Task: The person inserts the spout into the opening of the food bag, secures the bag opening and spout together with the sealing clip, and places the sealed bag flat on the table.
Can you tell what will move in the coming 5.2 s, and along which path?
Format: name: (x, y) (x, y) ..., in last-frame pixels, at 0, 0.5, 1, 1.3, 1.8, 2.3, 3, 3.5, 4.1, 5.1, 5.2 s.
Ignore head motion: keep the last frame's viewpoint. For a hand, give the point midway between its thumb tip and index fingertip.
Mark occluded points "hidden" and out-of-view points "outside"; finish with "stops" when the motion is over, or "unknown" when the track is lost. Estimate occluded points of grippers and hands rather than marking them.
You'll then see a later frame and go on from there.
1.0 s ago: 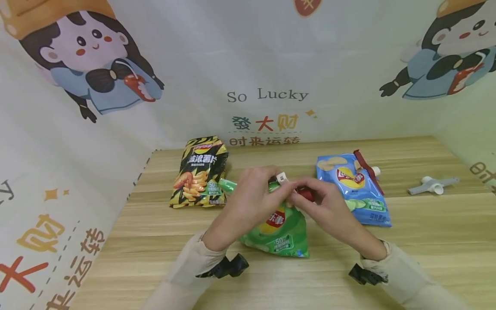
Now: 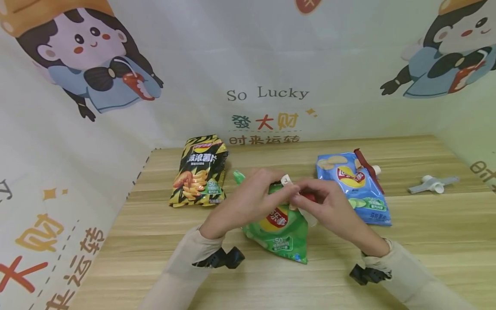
white sealing clip: (291, 189) (293, 188) (290, 190) (291, 193) (287, 191) (286, 194) (288, 192) (294, 195) (290, 195) (285, 201) (284, 201)
red-capped spout: (308, 197) (310, 197) (306, 197) (304, 192) (302, 192) (300, 190) (298, 189) (307, 198) (305, 201) (301, 208) (300, 208)
left hand: (286, 190) (285, 188) (279, 190) (277, 188) (280, 186) (281, 188) (282, 187) (286, 190) (282, 194) (269, 197) (268, 197)
right hand: (281, 193) (282, 193) (278, 194) (286, 193) (286, 196) (286, 193) (288, 185) (283, 199) (281, 198) (274, 209) (273, 209)

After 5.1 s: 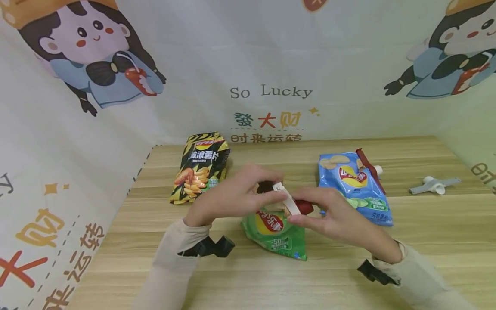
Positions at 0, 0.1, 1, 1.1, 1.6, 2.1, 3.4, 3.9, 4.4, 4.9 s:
green Lay's chip bag: (273, 226) (275, 226) (301, 220) (303, 219) (298, 207) (288, 191) (280, 168) (291, 177) (290, 188) (286, 190)
white sealing clip: (288, 200) (287, 200) (295, 190) (296, 190) (297, 179) (312, 169) (298, 144) (307, 163) (307, 174) (307, 171)
red-capped spout: (304, 207) (303, 207) (315, 202) (316, 201) (310, 186) (320, 173) (303, 142) (312, 163) (311, 174) (312, 173)
left hand: (273, 195) (271, 195) (285, 190) (284, 189) (277, 172) (251, 178) (253, 173) (262, 179) (265, 189) (255, 180)
right hand: (277, 207) (276, 207) (285, 197) (286, 196) (287, 188) (296, 173) (284, 192) (289, 203) (296, 212) (290, 204)

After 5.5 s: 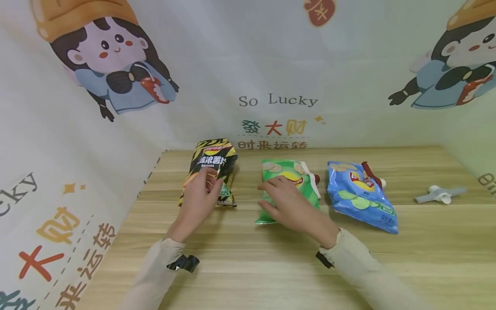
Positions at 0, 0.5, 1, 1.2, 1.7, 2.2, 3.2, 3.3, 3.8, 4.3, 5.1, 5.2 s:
black and yellow chip bag: (211, 171) (210, 173) (207, 178) (202, 188) (202, 191) (199, 186) (225, 175) (231, 175) (273, 196) (292, 215) stops
left hand: (217, 175) (192, 181) (184, 185) (181, 187) (188, 189) (187, 185) (212, 176) (218, 176) (252, 196) (270, 213) stops
right hand: (252, 193) (224, 185) (223, 187) (226, 190) (224, 193) (223, 185) (253, 178) (259, 179) (292, 202) (305, 219) (392, 180) (402, 177)

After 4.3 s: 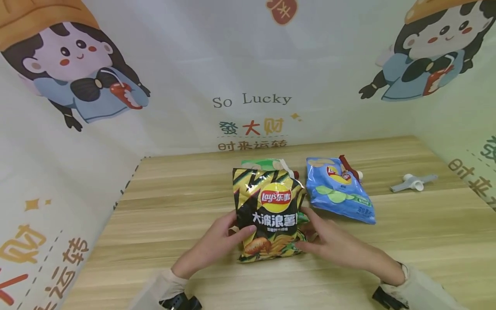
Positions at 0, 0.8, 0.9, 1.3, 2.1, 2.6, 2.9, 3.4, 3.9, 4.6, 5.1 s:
grey sealing clip: (413, 183) (413, 183) (413, 183) (408, 183) (401, 194) (371, 182) (333, 190) (263, 191) stops
white-capped spout: (414, 183) (413, 182) (413, 182) (413, 182) (405, 193) (376, 182) (340, 188) (278, 188) stops
left hand: (249, 214) (248, 215) (246, 215) (239, 212) (233, 198) (260, 204) (264, 199) (248, 195) (244, 193) (245, 193) (242, 189)
right hand: (284, 218) (366, 173) (376, 169) (397, 172) (383, 191) (354, 184) (321, 188) (264, 189) (260, 188) (263, 191) (258, 188)

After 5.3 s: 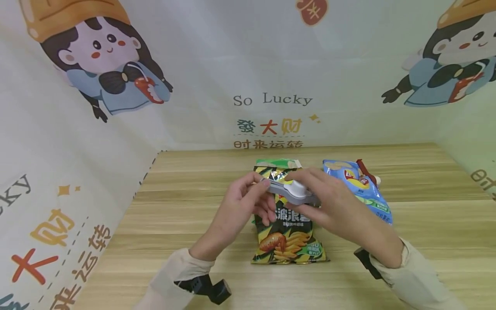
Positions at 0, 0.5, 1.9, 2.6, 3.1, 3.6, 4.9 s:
grey sealing clip: (288, 192) (276, 194) (295, 229) (296, 278) stops
white-capped spout: (298, 189) (292, 197) (314, 177) (315, 170) (318, 168) (318, 168) (313, 174)
left hand: (263, 185) (262, 183) (268, 230) (273, 277) (264, 279) (266, 240) (280, 168)
right hand: (279, 191) (275, 196) (302, 172) (303, 167) stops

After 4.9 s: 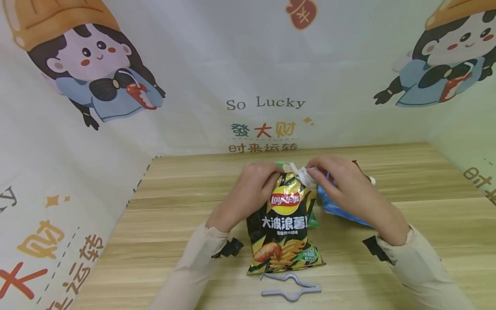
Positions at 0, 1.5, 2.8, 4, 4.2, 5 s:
black and yellow chip bag: (283, 222) (273, 219) (274, 223) (275, 225) stops
white-capped spout: (308, 177) (302, 187) stops
left hand: (275, 172) (275, 182) (291, 194) stops
right hand: (298, 171) (291, 184) (294, 187) (292, 190) (291, 189) (293, 185)

